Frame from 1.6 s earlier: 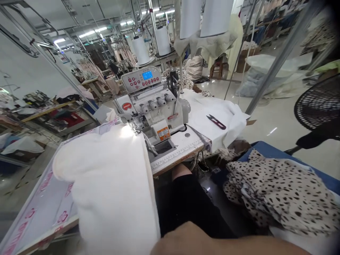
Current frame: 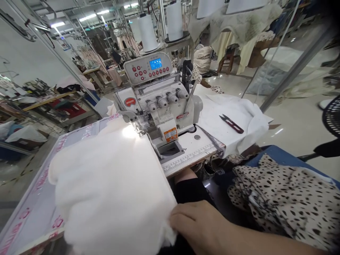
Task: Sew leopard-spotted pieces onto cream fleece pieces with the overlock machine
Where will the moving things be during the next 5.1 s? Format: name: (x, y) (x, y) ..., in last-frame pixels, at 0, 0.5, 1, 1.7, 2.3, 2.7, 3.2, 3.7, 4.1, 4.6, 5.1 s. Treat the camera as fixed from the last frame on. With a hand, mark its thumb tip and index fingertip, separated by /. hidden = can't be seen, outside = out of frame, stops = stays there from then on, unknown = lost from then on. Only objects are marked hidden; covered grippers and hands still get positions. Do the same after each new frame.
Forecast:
cream fleece piece with leopard-spotted panel: (114, 191) (112, 176) (113, 163) (118, 162) (111, 149) (110, 143) (106, 148) (104, 147) (101, 145) (99, 142) (83, 189)
right hand: (186, 230)/(177, 236) (174, 194)/(170, 202) (164, 198)/(157, 206) (167, 183)/(160, 189) (156, 159)/(152, 163) (152, 151)/(148, 153) (151, 154)/(145, 152) (149, 147)/(144, 149) (160, 147)/(154, 143) (168, 152)/(165, 151) (167, 155)/(166, 153)

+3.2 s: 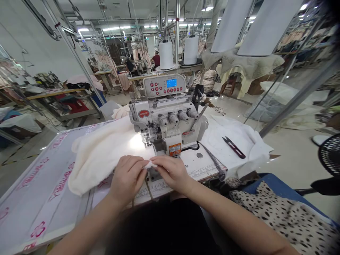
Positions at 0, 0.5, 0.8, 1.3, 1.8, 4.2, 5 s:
cream fleece piece with leopard-spotted panel: (109, 152) (107, 151) (104, 148) (101, 145) (75, 194) outside outside
left hand: (144, 167)/(147, 163) (134, 162)/(144, 155) (139, 147)/(139, 151) (116, 128)/(117, 130) outside outside unknown
right hand: (157, 168)/(151, 164) (155, 160)/(150, 161) (165, 161)/(159, 156) (170, 166)/(167, 165) (168, 169)/(167, 167) outside outside

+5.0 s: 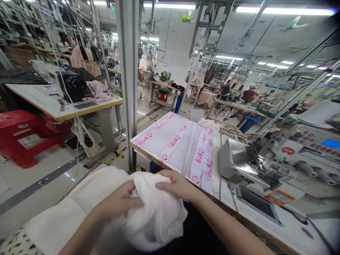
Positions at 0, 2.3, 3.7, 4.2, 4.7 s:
cream fleece piece with leopard-spotted panel: (153, 209) (164, 170) (151, 143) outside (77, 231)
left hand: (143, 199)/(148, 181) (135, 118)/(131, 122) unknown
right hand: (159, 180)/(158, 177) (209, 134)/(212, 140) (200, 119)/(202, 121) (155, 150)/(165, 153) (143, 187)/(135, 178)

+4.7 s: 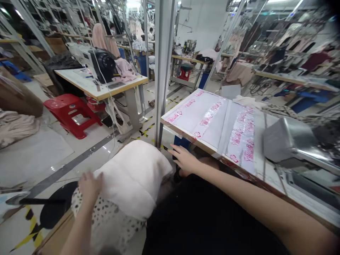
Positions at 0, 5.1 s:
right hand: (177, 160)/(169, 151) outside

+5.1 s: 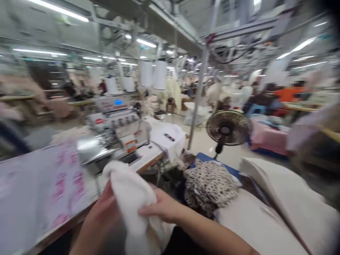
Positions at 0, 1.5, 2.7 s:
plain cream fleece piece: (135, 205) (100, 186) (105, 188)
right hand: (138, 218)/(135, 209) (110, 162)/(107, 169) (152, 222)/(150, 223)

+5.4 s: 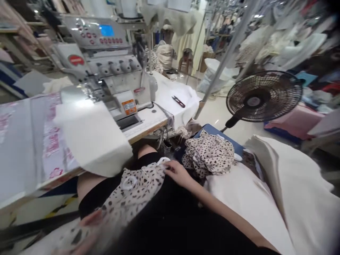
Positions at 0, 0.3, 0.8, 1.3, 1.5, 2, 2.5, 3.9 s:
leopard-spotted piece with white-trimmed ears: (130, 195) (135, 195) (138, 189) (142, 176) (144, 166) (153, 173) (155, 173) (148, 176)
left hand: (92, 227)/(97, 211) (122, 186)/(124, 177) (150, 166)/(151, 164) (136, 182)/(135, 180) (132, 173)/(134, 167) (143, 202)/(151, 192) (143, 187)/(145, 187) (119, 185)/(124, 173)
right hand: (166, 171)/(162, 167) (163, 165)/(164, 157) (156, 171)/(156, 159) (166, 150)/(158, 149) (168, 139)/(160, 138) (181, 177)/(179, 175) (178, 176)/(176, 174) (176, 170)/(175, 165)

